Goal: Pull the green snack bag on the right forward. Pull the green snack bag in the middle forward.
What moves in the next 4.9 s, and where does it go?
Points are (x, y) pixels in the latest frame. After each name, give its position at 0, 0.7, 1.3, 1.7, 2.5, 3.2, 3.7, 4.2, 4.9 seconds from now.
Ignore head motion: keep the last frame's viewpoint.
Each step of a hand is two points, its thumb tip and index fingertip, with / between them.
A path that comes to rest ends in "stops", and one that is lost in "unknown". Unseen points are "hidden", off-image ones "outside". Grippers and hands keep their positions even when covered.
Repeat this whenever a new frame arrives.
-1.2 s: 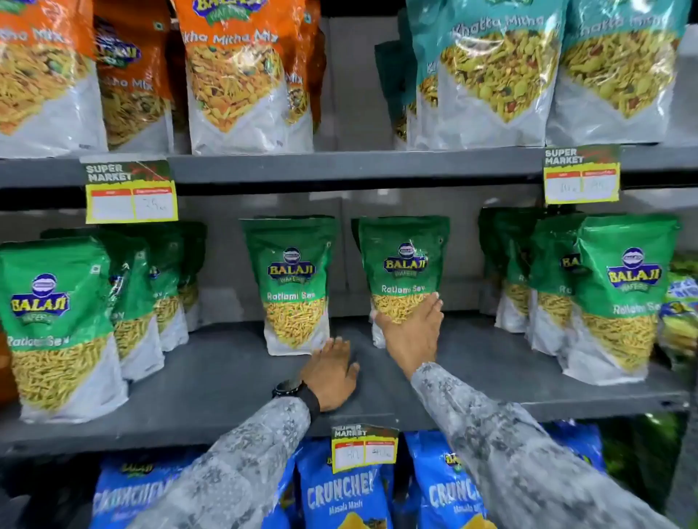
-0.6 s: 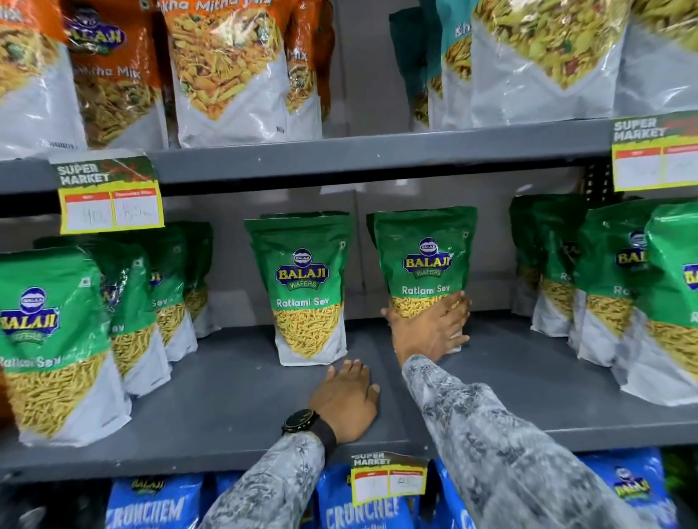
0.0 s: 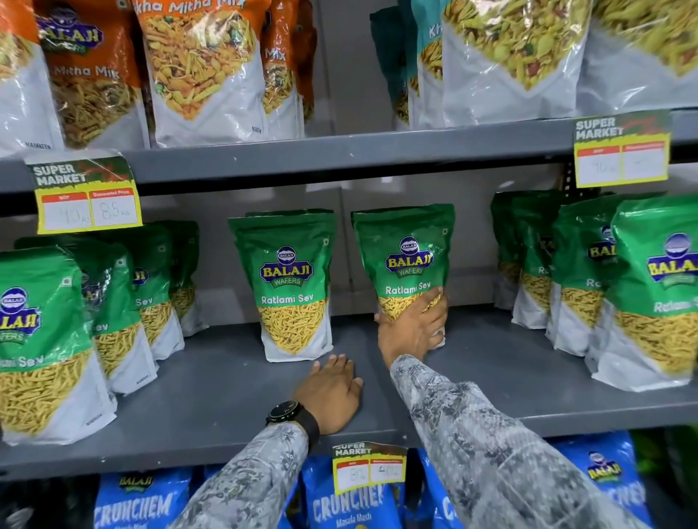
green Balaji Ratlami Sev snack bag: (408, 278) (436, 303) (445, 307) (446, 307) (439, 309) stops
green Balaji Ratlami Sev snack bag: (288, 287) (288, 287) (288, 287) (288, 287) (288, 287) (287, 291) (280, 316) (266, 336) (258, 333)
left hand: (359, 377)/(351, 357) (358, 379)/(350, 361) (357, 379)/(350, 367) (351, 370)/(343, 356) (227, 366)/(225, 360) (227, 369)/(228, 360) (226, 368)/(226, 364) (228, 371)/(225, 367) (229, 374)/(225, 372)
right hand: (371, 319)/(439, 297) (399, 349)/(484, 319) (402, 358)/(493, 324) (389, 346)/(494, 315) (242, 321)/(329, 302) (256, 325)/(319, 305) (243, 359)/(320, 332) (226, 385)/(312, 351) (194, 391)/(305, 352)

